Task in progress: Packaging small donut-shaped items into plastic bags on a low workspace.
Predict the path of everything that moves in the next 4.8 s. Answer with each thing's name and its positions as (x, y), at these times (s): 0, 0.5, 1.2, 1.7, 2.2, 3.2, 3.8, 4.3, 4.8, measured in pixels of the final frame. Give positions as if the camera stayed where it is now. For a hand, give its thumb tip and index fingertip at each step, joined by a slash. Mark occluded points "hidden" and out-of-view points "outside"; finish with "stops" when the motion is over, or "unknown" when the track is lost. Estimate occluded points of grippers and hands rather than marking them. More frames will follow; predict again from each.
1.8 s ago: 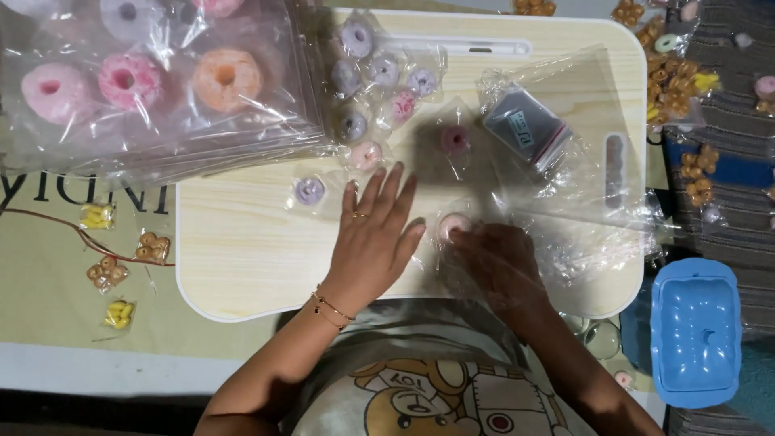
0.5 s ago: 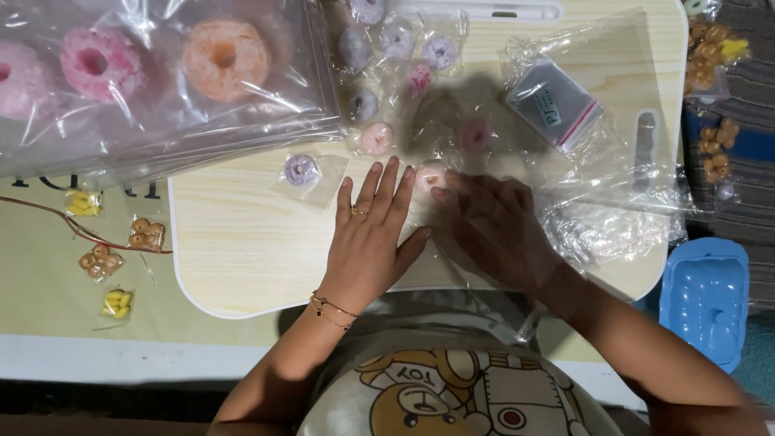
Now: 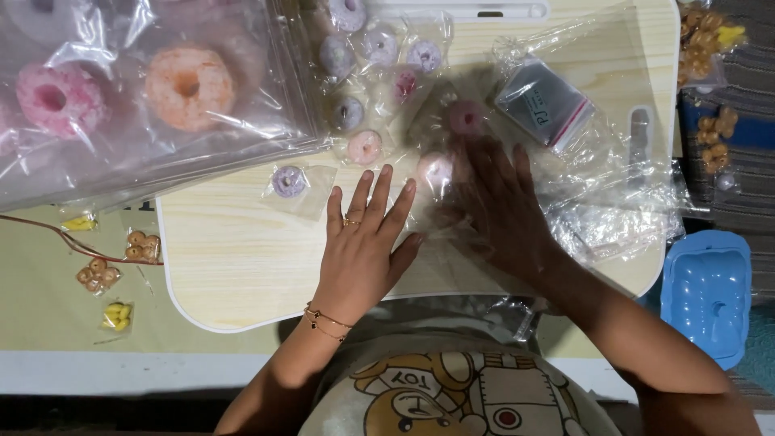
wrapped pale peach mini donut: (437, 170) (425, 172) (417, 156) stops
wrapped lavender mini donut: (424, 56) (424, 56) (424, 56) (424, 56) (424, 56) (424, 56) (433, 56) (540, 63) (492, 247)
large clear plastic bag: (499, 208) (497, 215) (492, 212) (500, 215) (504, 224) (496, 218) (490, 211) (494, 216) (506, 221)
left hand: (419, 237)/(413, 183) (419, 240)/(409, 183) (415, 235)/(406, 181) (418, 236)/(408, 184) (418, 241)/(407, 192) (420, 240)/(410, 187) (418, 238)/(408, 192) (420, 238)/(411, 186) (456, 273)/(452, 226)
right hand: (459, 242)/(458, 158) (447, 226)/(433, 190) (427, 204)/(420, 160) (497, 256)/(503, 204) (617, 283)/(611, 298) (528, 102)/(518, 93) (440, 60)/(449, 27) (565, 46)/(586, 48) (500, 253)/(507, 224)

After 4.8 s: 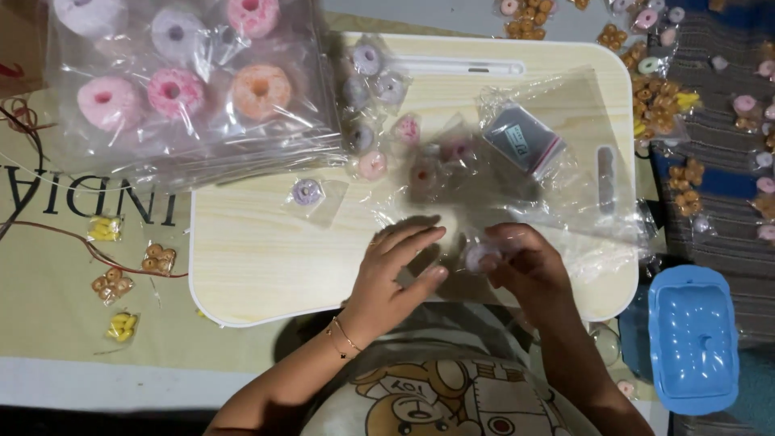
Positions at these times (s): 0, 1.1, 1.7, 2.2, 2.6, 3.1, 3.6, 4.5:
wrapped lavender mini donut: (481, 257) (470, 261) (489, 274) (478, 258) (471, 276) (544, 249) (593, 281) hidden
left hand: (448, 271)/(445, 230) (479, 266)/(479, 265) (485, 289)/(487, 265) (473, 271)/(466, 248) (464, 259)/(470, 255) (489, 282)/(492, 239) (500, 297)/(504, 256) (516, 304)/(529, 264)
right hand: (488, 262)/(494, 237) (483, 258)/(485, 251) (508, 244)/(493, 258) (476, 266)/(477, 251) (488, 260)/(474, 256) (552, 248)/(586, 220) (611, 276)/(613, 272) (502, 279)/(503, 263)

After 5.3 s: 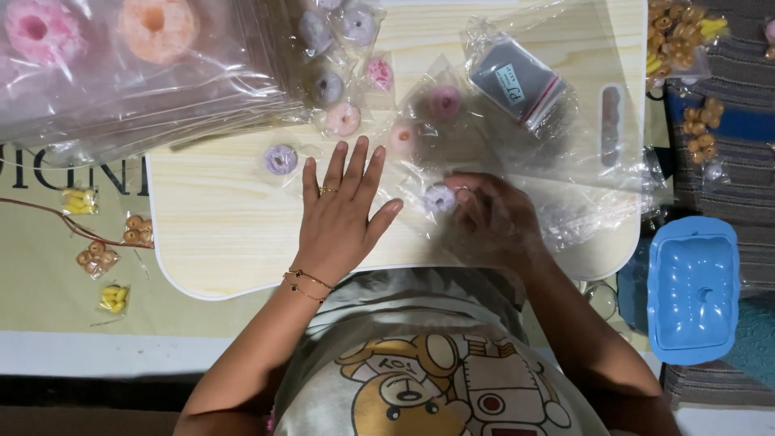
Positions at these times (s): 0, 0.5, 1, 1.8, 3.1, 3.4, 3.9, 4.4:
wrapped lavender mini donut: (440, 199) (410, 198) (392, 192) (391, 185) stops
left hand: (401, 205)/(380, 150) (402, 208)/(393, 155) (403, 210)/(392, 155) (400, 208)/(391, 155) (387, 198)/(392, 157) (419, 179)/(420, 138) (415, 177)/(423, 141) (415, 174)/(430, 132)
right hand: (466, 204)/(457, 184) (425, 191)/(417, 177) (419, 216)/(398, 189) (410, 221)/(401, 198) (414, 201)/(415, 147) (423, 204)/(420, 174) (416, 203)/(415, 184) (432, 174)/(448, 123)

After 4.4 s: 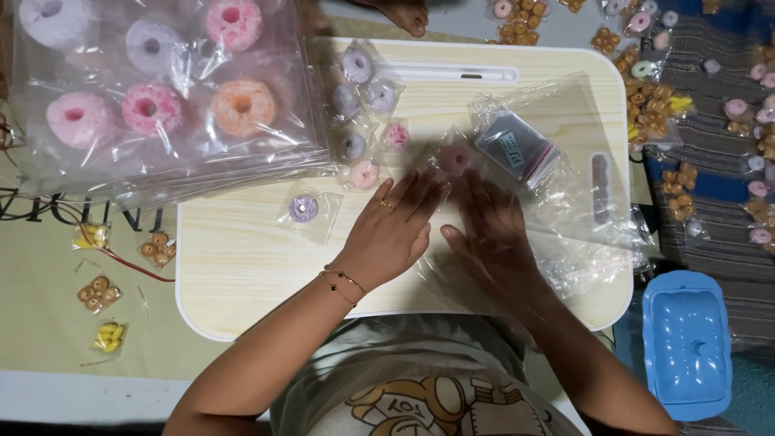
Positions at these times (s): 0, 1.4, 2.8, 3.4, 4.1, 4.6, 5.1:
wrapped lavender mini donut: (380, 97) (380, 97) (402, 120) (492, 255) (503, 309) (619, 292) (591, 297)
large clear plastic bag: (482, 245) (487, 244) (487, 244) (487, 244) (487, 244) (479, 222) (478, 224)
left hand: (428, 224)/(443, 188) (341, 276)/(326, 236) (342, 273)/(328, 235) (378, 290)/(379, 261) (499, 315)/(494, 304) (456, 270)/(465, 230) (480, 299)/(496, 262)
right hand: (443, 225)/(459, 180) (530, 176)/(513, 167) (409, 141)/(412, 108) (495, 278)/(500, 229) (502, 308)/(492, 292) (631, 290)/(652, 267) (566, 313)/(597, 289)

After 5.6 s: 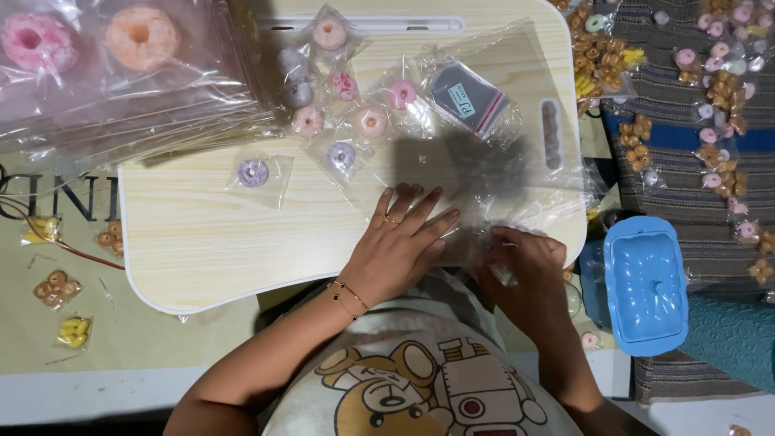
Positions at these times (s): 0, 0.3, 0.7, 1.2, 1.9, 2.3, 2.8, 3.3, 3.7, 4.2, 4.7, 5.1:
wrapped lavender mini donut: (492, 239) (480, 228) (461, 211) (451, 193) (436, 166) (432, 146) (434, 137) (429, 141) stops
large clear plastic bag: (438, 182) (439, 182) (438, 183) (434, 183) (432, 189) (434, 189) (433, 188) (432, 189) (433, 189) (427, 194) stops
left hand: (442, 244)/(459, 211) (443, 245)/(460, 215) (442, 246)/(458, 219) (441, 243)/(457, 213) (378, 215)/(371, 173) stops
right hand: (479, 265)/(488, 258) (473, 259)/(474, 245) (461, 247)/(462, 232) (430, 227)/(430, 202) (428, 214)/(423, 182) (419, 200)/(422, 165) (419, 198)/(422, 163) (410, 199)/(425, 157) (443, 225)/(438, 179) (532, 206)/(523, 196) (407, 194)/(411, 149) (402, 191)/(410, 147)

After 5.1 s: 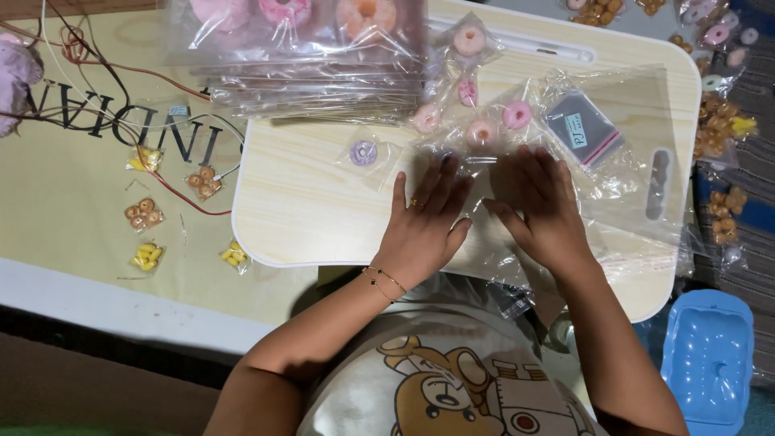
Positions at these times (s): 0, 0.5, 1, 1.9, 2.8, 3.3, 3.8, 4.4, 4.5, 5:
wrapped pale peach mini donut: (469, 40) (469, 40) (468, 41) (580, 201) (561, 238) (561, 238) (561, 238) (554, 244) (543, 246) (627, 255)
right hand: (493, 204)/(510, 163) (504, 168)/(509, 147) (478, 19)/(470, 36) (574, 225)/(593, 190) (591, 210)/(589, 177) (643, 190)/(642, 137) (672, 207)/(681, 156) (541, 253)/(552, 224) (527, 262)/(543, 223) (623, 253)/(644, 244)

